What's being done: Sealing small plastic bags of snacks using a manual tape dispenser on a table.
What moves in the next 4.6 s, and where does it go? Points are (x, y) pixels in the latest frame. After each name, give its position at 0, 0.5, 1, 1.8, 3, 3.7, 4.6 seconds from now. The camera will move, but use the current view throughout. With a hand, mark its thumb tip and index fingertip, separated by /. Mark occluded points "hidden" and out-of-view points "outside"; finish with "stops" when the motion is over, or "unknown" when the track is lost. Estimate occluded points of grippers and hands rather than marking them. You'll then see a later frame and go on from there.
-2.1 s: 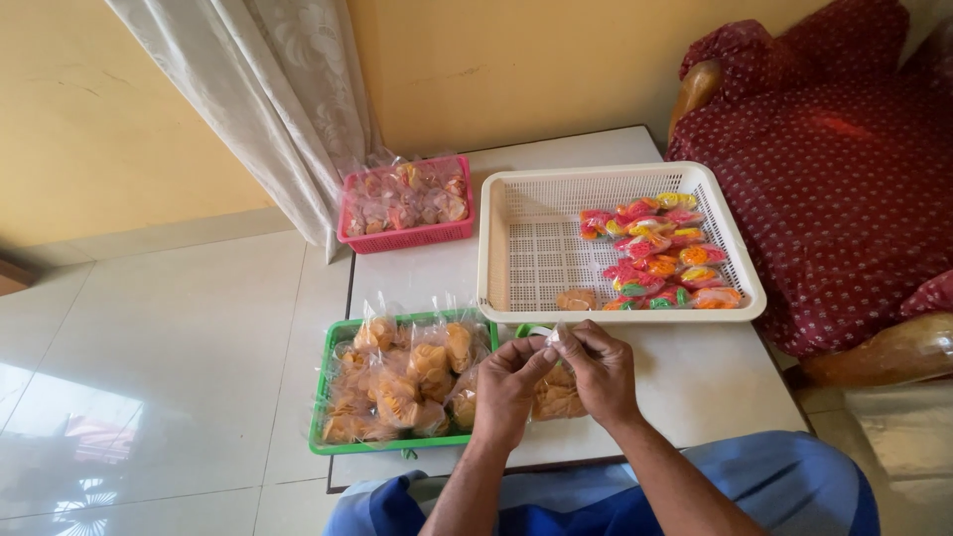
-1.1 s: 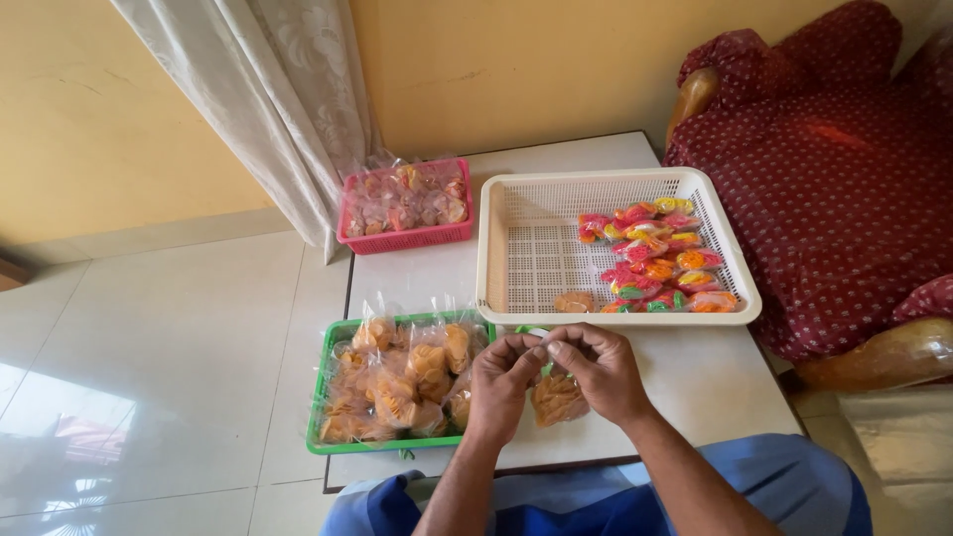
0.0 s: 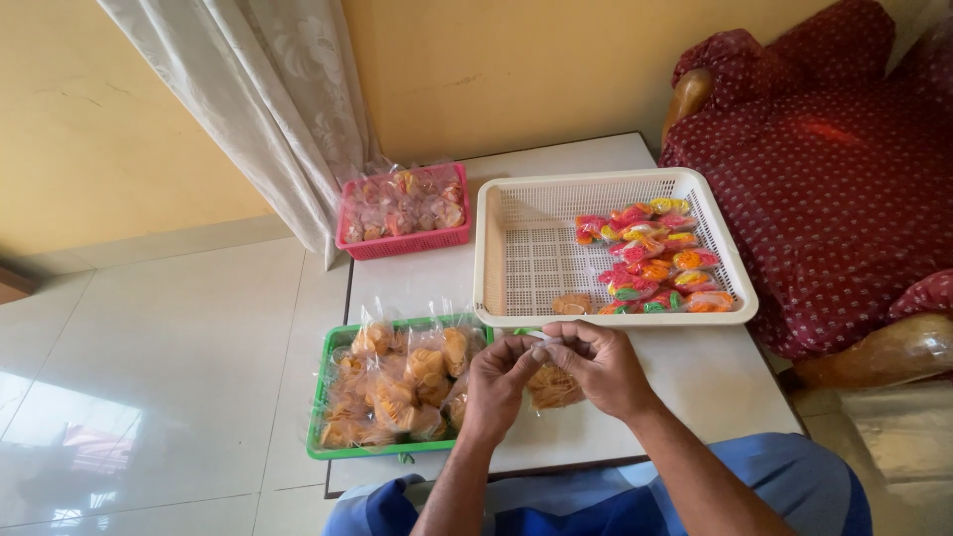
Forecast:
clear bag of brown snacks: (552, 384) (551, 383) (557, 383) (543, 368) (543, 356) (544, 359) (537, 349)
left hand: (543, 351)/(546, 350) (545, 353)/(543, 347) (563, 378)/(562, 361) (545, 350)/(555, 348) (538, 350)/(545, 339) (526, 357)/(549, 331) (537, 346)/(540, 337)
right hand: (548, 350)/(543, 330) (539, 350)/(538, 345) (555, 353)/(545, 344) (566, 367)/(554, 358) (558, 345)/(556, 360) (559, 352)/(574, 373) (552, 346)/(561, 356)

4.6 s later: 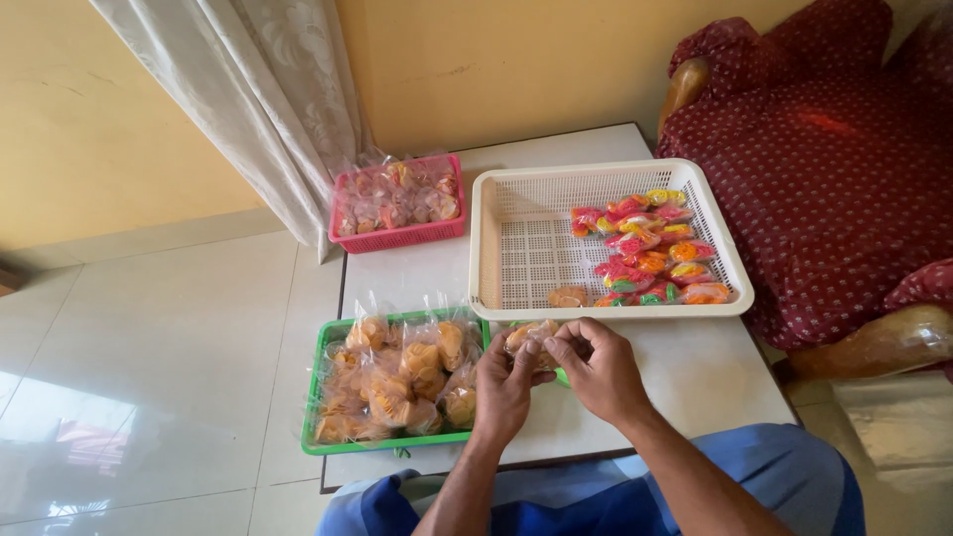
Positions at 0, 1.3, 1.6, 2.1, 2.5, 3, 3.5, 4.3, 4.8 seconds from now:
right hand: (548, 341)/(558, 351) (589, 349)/(578, 349) (574, 353)/(573, 357) (575, 350)/(578, 362) (592, 361)/(599, 371) (591, 363)/(592, 373) (593, 366)/(591, 375) (595, 377)/(595, 383) (574, 365)/(569, 372)

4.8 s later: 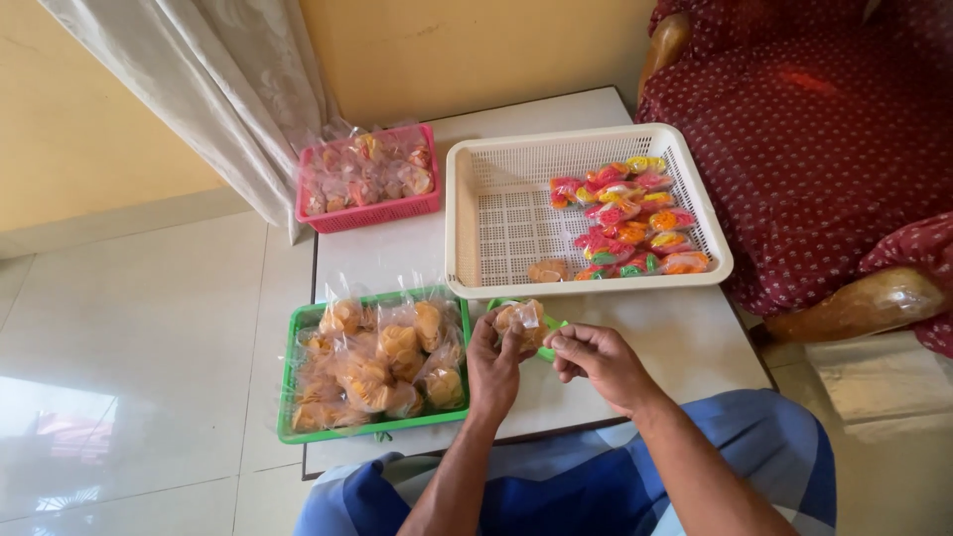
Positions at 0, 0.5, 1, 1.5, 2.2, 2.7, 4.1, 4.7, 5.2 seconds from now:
clear bag of brown snacks: (520, 325) (523, 323) (528, 324) (519, 328) (513, 327) (511, 331) (552, 258) (561, 277) (555, 283)
left hand: (515, 322)/(508, 306) (522, 331)/(515, 308) (526, 338)/(524, 316) (519, 331)/(509, 315) (503, 320)/(493, 317) (514, 318)/(506, 315) (539, 262)/(542, 247) (551, 273)/(555, 275) (534, 299)/(546, 280)
right hand: (553, 340)/(548, 347) (539, 330)/(537, 338) (535, 336)/(538, 346) (537, 337)/(540, 352) (520, 344)/(538, 335) (519, 332)/(528, 343) (566, 259)/(558, 247) (588, 273)/(570, 275) (570, 280)/(559, 279)

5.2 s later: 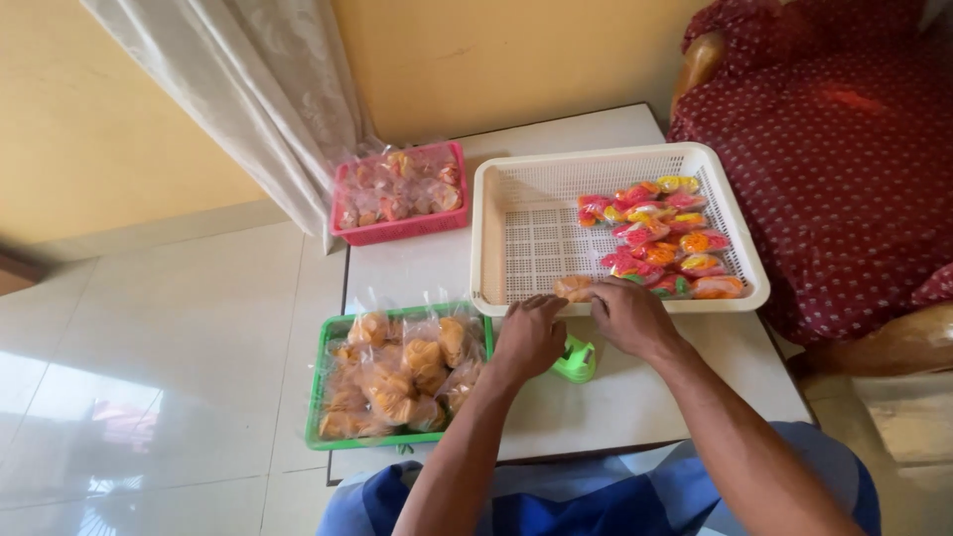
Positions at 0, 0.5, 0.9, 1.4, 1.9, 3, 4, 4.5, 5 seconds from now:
clear bag of brown snacks: (387, 392) (387, 392) (387, 392) (387, 392) (383, 396) (556, 348) (534, 357) (530, 367) (531, 376)
left hand: (557, 320)/(569, 301) (481, 408)/(488, 390) (355, 441)/(374, 407) (369, 413)/(373, 408) (362, 402)/(351, 394) (577, 365)/(569, 336) (511, 324)/(531, 326) (497, 325)/(516, 326) (524, 328)/(523, 324)
right hand: (594, 302)/(583, 300) (529, 350)/(520, 340) (422, 416)/(387, 398) (407, 417)/(391, 410) (404, 386)/(411, 387) (561, 302)/(553, 258) (549, 324)/(532, 339) (539, 337)/(524, 340) (530, 346)/(527, 343)

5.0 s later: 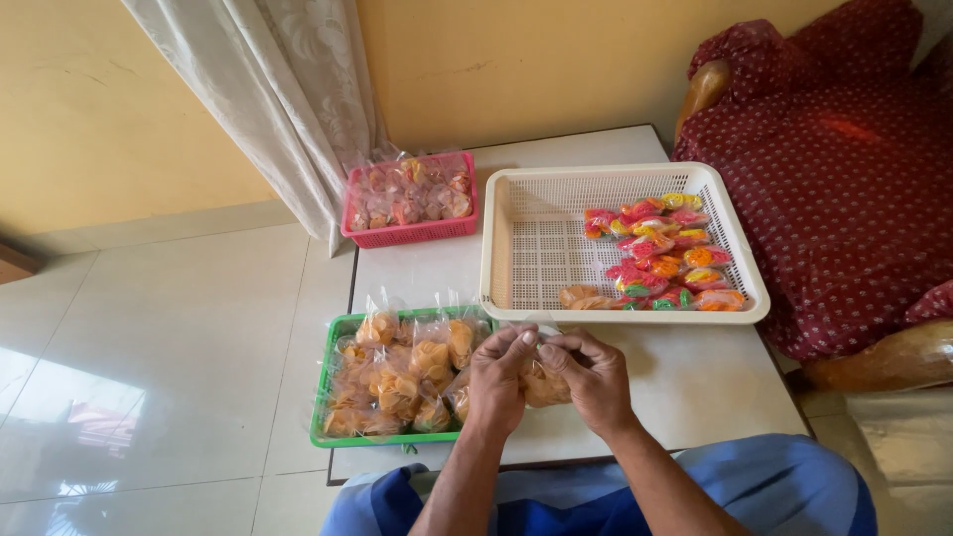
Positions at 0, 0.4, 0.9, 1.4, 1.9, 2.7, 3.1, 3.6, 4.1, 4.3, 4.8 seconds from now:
clear bag of brown snacks: (543, 377) (540, 383) (543, 392) (543, 382) (539, 386) (547, 377) (552, 374) (550, 389) stops
left hand: (539, 329)/(538, 325) (519, 324)/(527, 322) (538, 328)/(542, 323) (523, 323)/(534, 321) (521, 324)/(533, 320) (544, 342)/(538, 331) (547, 344)/(545, 343) (558, 346)/(554, 340) (553, 343)/(549, 345) (552, 345)/(550, 347) (537, 349)/(541, 345)
right hand: (545, 347)/(542, 344) (553, 355)/(545, 356) (561, 334)/(547, 334) (544, 354)/(542, 353) (550, 359)/(539, 357) (555, 331)/(551, 342) (568, 321)/(562, 333) (551, 328)/(549, 343) (544, 336)/(538, 345) (549, 339)/(542, 348) (555, 344)/(546, 345)

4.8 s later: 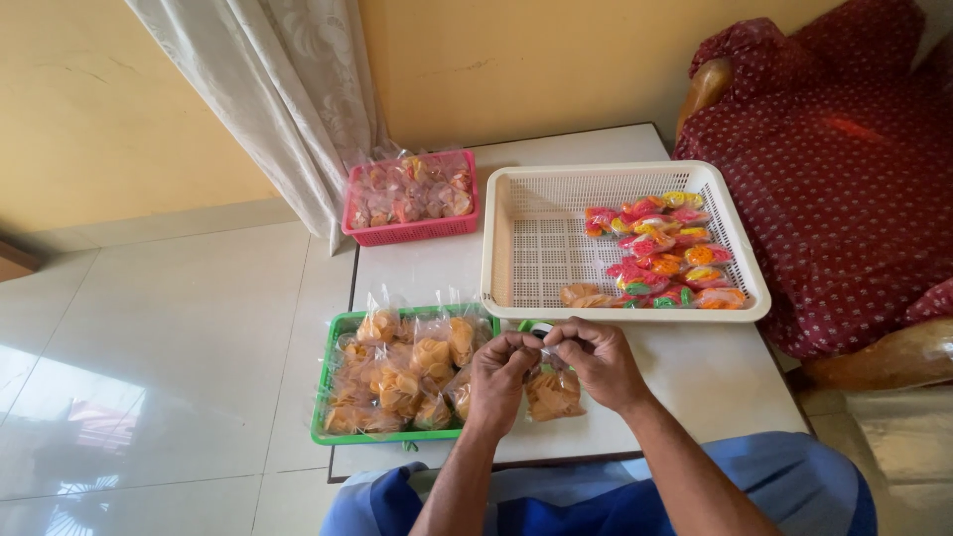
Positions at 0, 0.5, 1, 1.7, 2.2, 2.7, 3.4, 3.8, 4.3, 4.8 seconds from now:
clear bag of brown snacks: (552, 392) (549, 377) (567, 368) (556, 390) (564, 390) (564, 380) (550, 372) (554, 355) stops
left hand: (537, 348)/(541, 343) (535, 346)/(534, 335) (553, 350)/(554, 346) (576, 371)/(557, 369) (563, 355)/(572, 365) (580, 382)/(581, 360) (550, 350)/(565, 337) (556, 355)/(563, 337) (556, 353)/(557, 321) (553, 351)/(550, 320)
right hand: (554, 342)/(546, 343) (549, 350)/(542, 323) (557, 337)/(550, 342) (542, 353)/(534, 354) (547, 347)/(543, 356) (558, 343)/(554, 354) (569, 370)/(553, 364) (578, 336)/(573, 349) (570, 329)/(568, 341) (561, 339)/(567, 343)

